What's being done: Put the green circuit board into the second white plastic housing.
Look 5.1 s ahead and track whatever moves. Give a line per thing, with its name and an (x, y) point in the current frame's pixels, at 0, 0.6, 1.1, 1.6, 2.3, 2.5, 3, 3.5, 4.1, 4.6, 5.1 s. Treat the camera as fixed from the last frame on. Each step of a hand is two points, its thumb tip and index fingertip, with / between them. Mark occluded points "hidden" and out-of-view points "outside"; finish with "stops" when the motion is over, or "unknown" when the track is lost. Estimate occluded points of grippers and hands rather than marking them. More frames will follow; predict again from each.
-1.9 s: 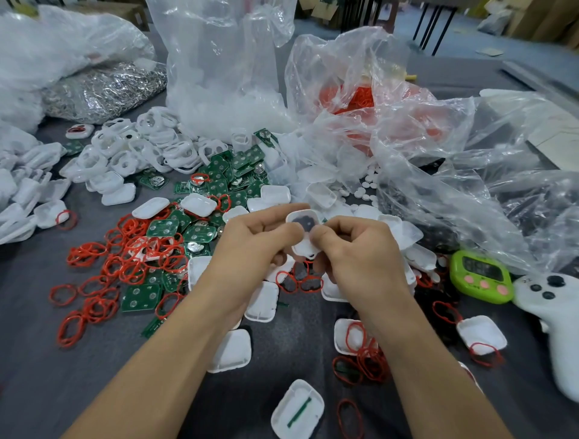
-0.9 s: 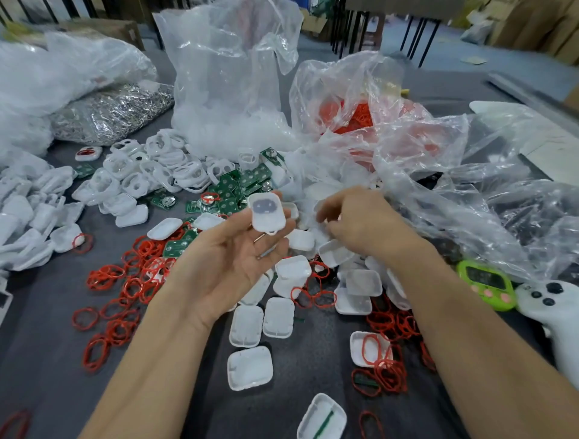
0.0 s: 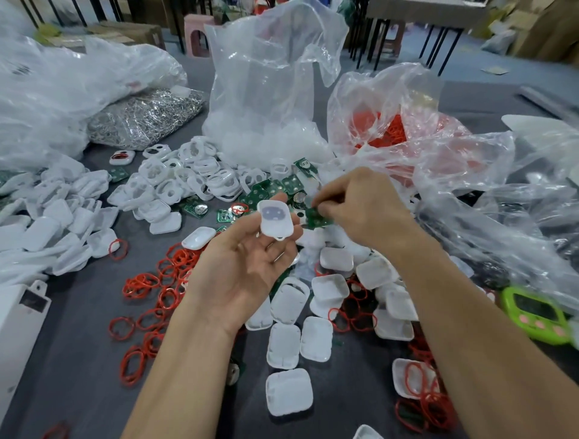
white plastic housing with black pad: (276, 219) (348, 251) (351, 246) (355, 255) (356, 267) (358, 272) (362, 278) (361, 279) (366, 280) stops
green circuit board: (316, 217) (377, 258) (402, 249) (416, 246) (391, 256) (376, 268) (374, 275) (369, 280) (371, 279) (369, 278) (369, 274)
left hand: (268, 216)/(291, 202) (345, 249)/(362, 229) (346, 245)/(360, 218) (353, 251)/(368, 228) (351, 254)/(372, 246) (351, 256)/(378, 256) (357, 259)/(381, 267) (350, 258)/(377, 267) (360, 257)/(383, 268) (349, 254)/(384, 266) (356, 255)/(388, 260)
right hand: (323, 205)/(309, 203) (376, 254)/(388, 237) (398, 256)/(407, 246) (409, 247)/(416, 233) (401, 249)/(408, 250) (386, 255)/(392, 260) (380, 257)/(383, 261) (374, 261)/(379, 266) (377, 258)/(383, 262) (372, 257)/(378, 259) (409, 234)/(403, 244)

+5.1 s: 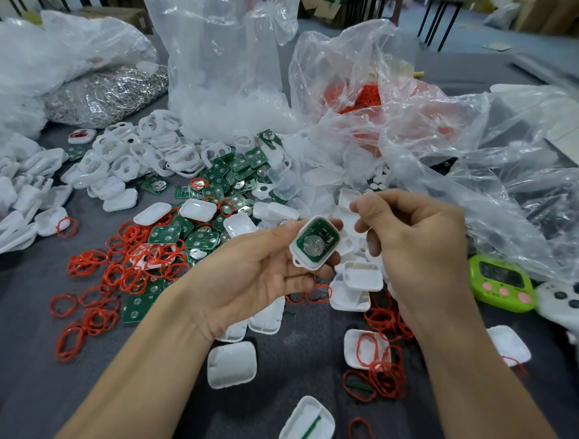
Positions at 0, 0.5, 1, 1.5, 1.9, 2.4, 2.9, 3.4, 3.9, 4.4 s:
green circuit board: (317, 241) (312, 236) (315, 242) (317, 243) (314, 251) (309, 250) (312, 242) (309, 242) (317, 241) (310, 234)
left hand: (300, 220)/(339, 225) (300, 226)/(333, 225) (309, 244)/(331, 228) (315, 244)/(339, 230) (310, 244)/(339, 233) (303, 243)/(325, 230) (310, 250)/(323, 223) (309, 250)/(321, 222) (311, 240)/(333, 228) (302, 232)/(327, 212)
right hand: (359, 197)/(353, 208) (340, 227)/(335, 217) (329, 226)/(326, 230) (327, 223)/(327, 237) (321, 233)/(321, 243) (319, 236)/(318, 235) (322, 228)/(320, 230) (321, 229)/(317, 232) (327, 225)/(325, 218) (358, 248)/(357, 235)

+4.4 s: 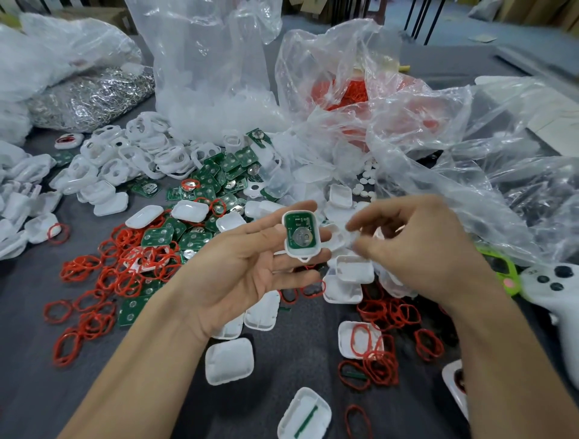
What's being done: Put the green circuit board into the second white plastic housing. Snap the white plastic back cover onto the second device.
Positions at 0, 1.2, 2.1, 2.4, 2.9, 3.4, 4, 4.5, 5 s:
white plastic housing with black pad: (301, 234) (299, 231) (298, 232) (299, 236) (306, 239) (293, 224) (296, 227) (300, 231) (304, 237)
green circuit board: (300, 231) (299, 227) (298, 230) (299, 233) (306, 235) (293, 220) (296, 223) (301, 228) (301, 227)
white plastic back cover: hidden (369, 223) (351, 243) (353, 209) (324, 228) (345, 219) (344, 223) (347, 207) (318, 233)
left hand: (292, 229)/(317, 208) (288, 217)/(316, 203) (285, 214)/(315, 206) (292, 224)/(315, 210) (294, 229)/(317, 221) (280, 209)/(308, 206) (284, 212)/(310, 205) (288, 212)/(317, 218) (295, 215)/(324, 221)
right hand: (348, 242)/(347, 230) (363, 224)/(332, 198) (342, 250)/(287, 212) (341, 217)/(354, 185) (339, 212)/(326, 208) (346, 235)/(324, 201) (342, 225)/(336, 213) (347, 214)/(339, 192) (328, 228)/(322, 211)

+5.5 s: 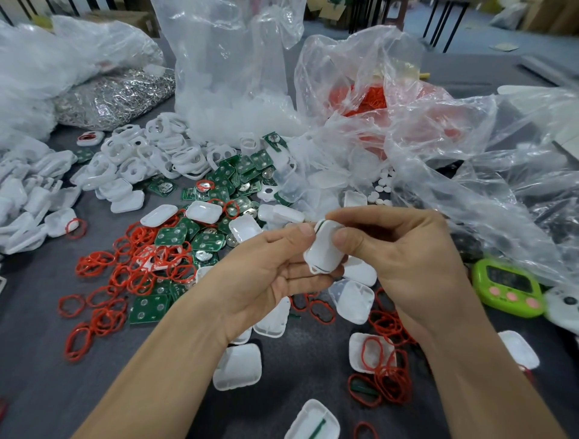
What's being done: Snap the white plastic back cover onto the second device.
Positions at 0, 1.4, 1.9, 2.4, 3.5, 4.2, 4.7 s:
white plastic housing with black pad: (322, 247) (323, 245) (322, 235) (321, 240) (325, 248) (318, 260) (319, 250)
white plastic back cover: (327, 245) (324, 245) (322, 235) (321, 240) (325, 248) (318, 259) (319, 250)
left hand: (311, 226)/(340, 235) (314, 249)/(329, 220) (313, 231)/(326, 211) (314, 235)/(313, 214) (311, 239)/(323, 225) (302, 246)/(313, 229) (304, 241)/(311, 228)
right hand: (329, 236)/(330, 218) (323, 236)/(329, 218) (334, 232)/(331, 221) (335, 227)/(332, 219) (335, 230)/(331, 223) (326, 242)/(323, 234) (324, 239)/(317, 228)

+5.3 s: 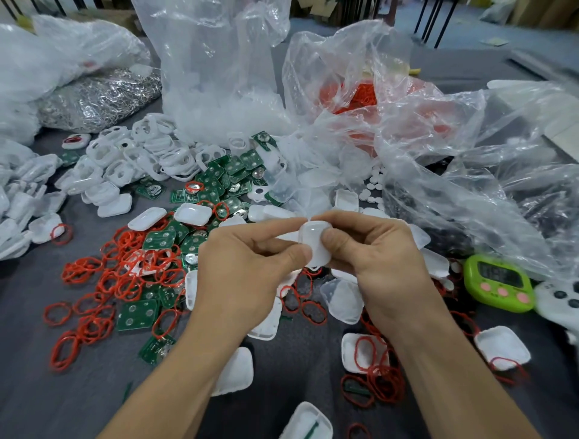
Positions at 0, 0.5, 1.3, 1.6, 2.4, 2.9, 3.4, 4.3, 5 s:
white plastic housing with black pad: (316, 244) (307, 250) (313, 236) (316, 234) (305, 244) (305, 234) (305, 247) (325, 228) (310, 249)
white plastic back cover: (316, 243) (307, 249) (314, 238) (312, 240) (305, 247) (305, 234) (305, 247) hidden hidden
left hand: (308, 249)/(305, 213) (302, 255)/(299, 226) (318, 237)/(303, 230) (311, 236)/(300, 230) (324, 237)/(314, 220) (297, 228)/(301, 224) (302, 232)/(305, 214) (305, 237)/(293, 189) (316, 239)/(321, 219)
right hand: (320, 236)/(313, 223) (312, 239)/(302, 229) (318, 243)/(309, 221) (312, 252)/(325, 229) (308, 253)/(323, 243) (309, 236)/(309, 226) (308, 234)/(304, 217) (319, 224)/(301, 215) (312, 271)/(285, 254)

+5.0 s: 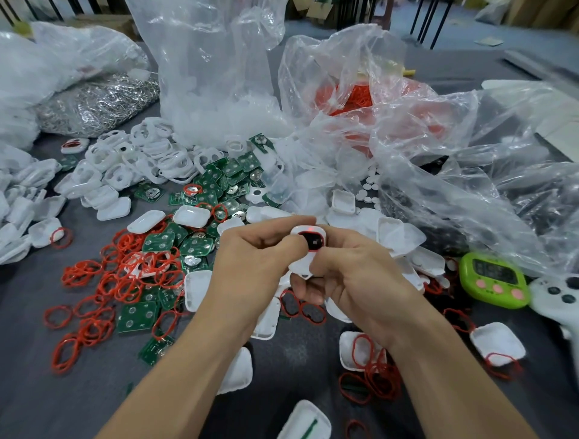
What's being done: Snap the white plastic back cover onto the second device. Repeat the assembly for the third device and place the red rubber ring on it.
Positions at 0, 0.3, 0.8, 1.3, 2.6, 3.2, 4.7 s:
left hand: (313, 240)/(317, 220) (314, 240)/(315, 219) (313, 239)/(319, 218) (304, 243)/(318, 217) (305, 246)/(321, 221) (305, 236)/(322, 225) (318, 254)/(320, 221)
right hand: (310, 271)/(282, 255) (303, 267)/(282, 253) (304, 269)/(286, 256) (309, 256)/(284, 254) (310, 249)/(290, 264) (303, 277)/(288, 262) (396, 240)/(376, 237)

